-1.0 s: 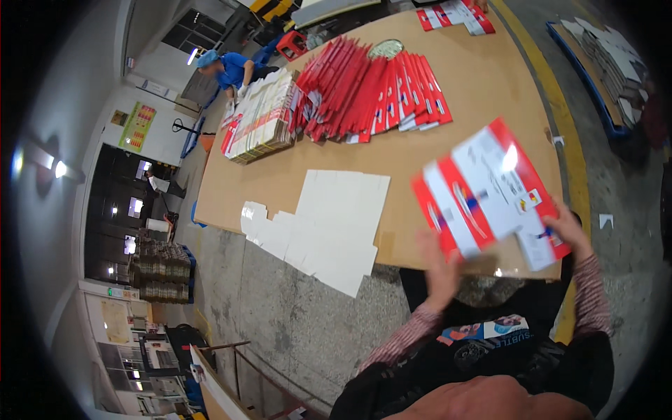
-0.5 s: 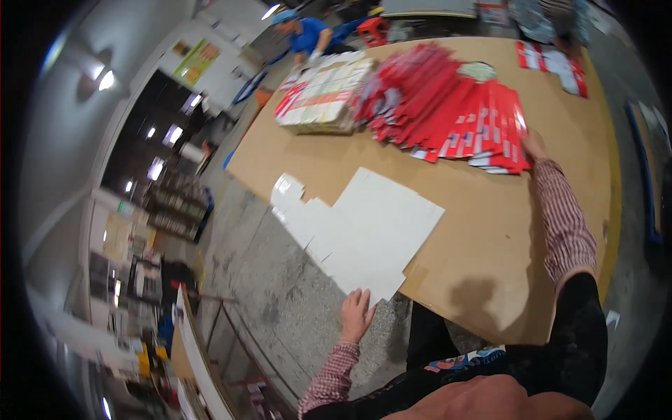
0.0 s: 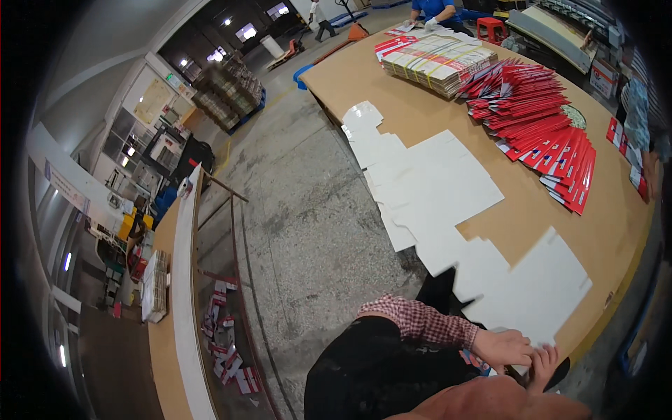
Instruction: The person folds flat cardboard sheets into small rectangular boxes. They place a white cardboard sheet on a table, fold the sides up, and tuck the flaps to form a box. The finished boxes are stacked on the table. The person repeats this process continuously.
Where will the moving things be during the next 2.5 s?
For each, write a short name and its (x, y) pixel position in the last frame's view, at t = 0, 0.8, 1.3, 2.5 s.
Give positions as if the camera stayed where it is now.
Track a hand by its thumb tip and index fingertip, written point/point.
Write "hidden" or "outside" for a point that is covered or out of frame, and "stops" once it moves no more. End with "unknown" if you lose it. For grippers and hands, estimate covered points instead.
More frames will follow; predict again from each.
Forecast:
white die-cut cardboard sheet with red printed side: (514, 288) (556, 329) (564, 337) (555, 310)
left hand: (503, 373)/(524, 357) (491, 329)/(512, 314) (499, 364)/(528, 346) (472, 304)/(486, 293)
right hand: (528, 361)/(535, 353) (521, 361)/(538, 343) (549, 405)/(558, 409) (502, 323)/(517, 302)

